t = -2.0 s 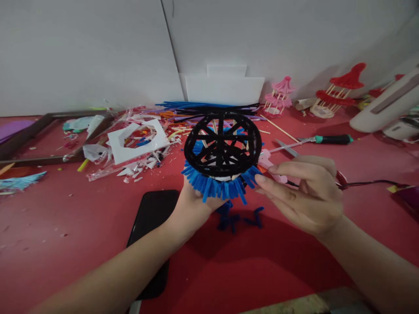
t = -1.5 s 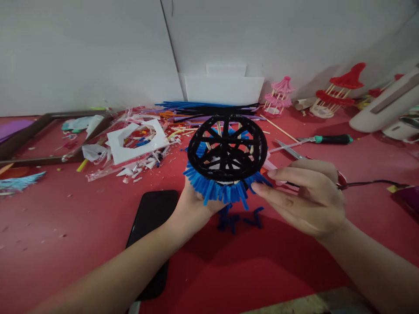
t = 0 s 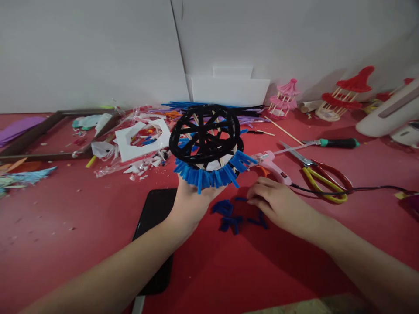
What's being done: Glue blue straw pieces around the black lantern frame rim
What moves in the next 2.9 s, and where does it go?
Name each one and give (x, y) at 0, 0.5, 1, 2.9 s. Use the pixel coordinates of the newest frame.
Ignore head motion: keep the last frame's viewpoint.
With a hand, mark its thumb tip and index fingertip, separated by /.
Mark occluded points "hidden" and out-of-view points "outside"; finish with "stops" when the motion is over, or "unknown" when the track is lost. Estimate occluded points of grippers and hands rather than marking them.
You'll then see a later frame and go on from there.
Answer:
black lantern frame with blue fringe: (207, 146) (211, 148) (212, 149) (234, 162)
short blue straw piece: (241, 200) (239, 200) (237, 203) (272, 187)
left hand: (231, 180)/(218, 170) (230, 180)/(221, 173) (229, 179)/(218, 170) (239, 193)/(228, 187)
right hand: (251, 197)/(248, 204) (252, 198)/(248, 204) (246, 199)/(244, 205) (256, 204)/(255, 193)

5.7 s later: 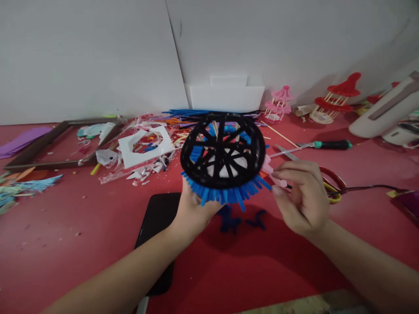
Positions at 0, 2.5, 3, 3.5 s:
black lantern frame with blue fringe: hidden (234, 169) (236, 168) (226, 160)
short blue straw piece: (264, 183) (271, 189) (273, 188) (269, 184)
right hand: (274, 187)/(272, 178) (262, 193)/(262, 194) (261, 192)/(274, 194) (286, 177)/(293, 175)

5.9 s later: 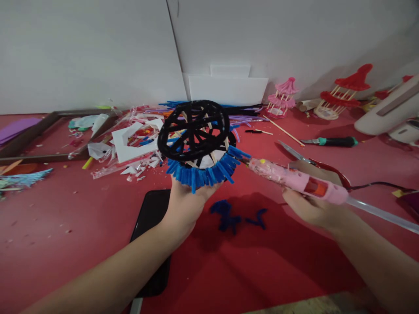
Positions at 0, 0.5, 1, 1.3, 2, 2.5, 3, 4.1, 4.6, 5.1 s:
black lantern frame with blue fringe: (198, 144) (184, 141) (192, 142) (194, 142) (215, 149) (226, 152) (221, 151) (229, 157) (234, 159) (233, 159)
pink hot glue gun: (295, 180) (262, 165) (268, 165) stops
short blue straw piece: hidden hidden hidden (228, 205) (256, 182) (259, 172) (261, 170) (272, 182) (275, 185) (275, 186)
left hand: (224, 176)/(210, 164) (218, 169)/(201, 165) (222, 172)/(204, 160) (223, 173)/(209, 166) (232, 184)/(218, 175) (237, 189)/(214, 168) (237, 191)/(218, 172) (241, 201)/(219, 182) (240, 199)/(220, 177) (239, 199)/(220, 181)
right hand: (275, 186)/(271, 178) (262, 171)/(278, 182) (236, 210)/(223, 211) (242, 204)/(232, 211) (270, 189)/(255, 190) (268, 181)/(259, 181) (266, 184)/(260, 181) (265, 191)/(260, 197) (269, 192)/(259, 198) (262, 193)/(256, 195)

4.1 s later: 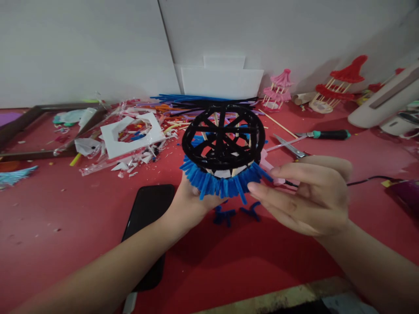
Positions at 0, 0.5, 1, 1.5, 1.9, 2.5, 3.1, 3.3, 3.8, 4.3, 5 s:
left hand: (234, 195)/(212, 177) (234, 193)/(214, 171) (233, 193)/(213, 175) (233, 194)/(210, 177) (231, 195)/(208, 177) (234, 196)/(214, 169) (235, 195)/(217, 168) (240, 196)/(220, 170) (239, 193)/(218, 173) (235, 190)/(211, 168) (238, 188)/(208, 161)
right hand: (258, 184)/(252, 190) (262, 185)/(252, 191) (255, 186)/(248, 187) (260, 192)/(258, 181) (258, 190)/(254, 179) (264, 178)/(264, 184) (262, 183)/(260, 188) (264, 193)/(254, 188) (263, 195)/(250, 187) (264, 189)/(251, 180) (242, 187)/(236, 191)

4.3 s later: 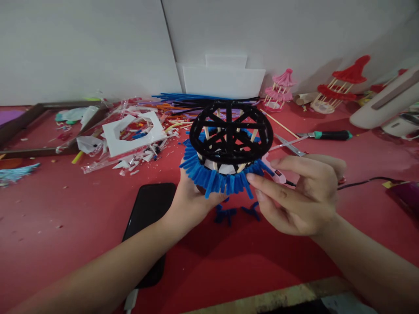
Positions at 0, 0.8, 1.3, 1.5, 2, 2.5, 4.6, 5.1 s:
black lantern frame with blue fringe: (228, 147) (231, 149) (230, 146) (230, 145) (219, 141) (214, 144) (198, 137) (199, 137)
right hand: (265, 189)/(252, 179) (243, 186)/(236, 190) (257, 185)/(248, 183) (253, 186)/(250, 180) (254, 191)/(244, 173) (253, 195)/(243, 171) unknown

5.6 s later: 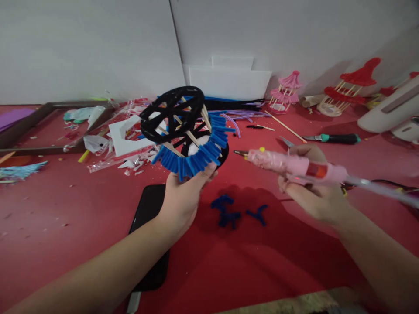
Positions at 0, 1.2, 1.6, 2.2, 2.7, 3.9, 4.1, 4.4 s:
black lantern frame with blue fringe: (183, 133) (195, 133) (226, 144) (235, 148) (234, 149) (237, 150) (237, 150) (240, 152)
pink hot glue gun: (291, 166) (285, 183) stops
short blue straw piece: (251, 214) (246, 210) (265, 175) (258, 181) (260, 181) (260, 182) (261, 182) (263, 184)
left hand: (217, 162)/(206, 161) (225, 168)/(214, 166) (237, 184)/(231, 177) (240, 190)/(228, 190) (248, 197)/(236, 182) (248, 200)/(238, 184) (251, 199)/(242, 183) (255, 201)/(249, 180)
right hand: (278, 177)/(279, 165) (254, 202)/(252, 210) (268, 182)/(269, 179) (263, 185)/(257, 186) (263, 185)/(266, 190) (267, 187)/(261, 194) (267, 187)/(260, 193) (268, 191)/(263, 197)

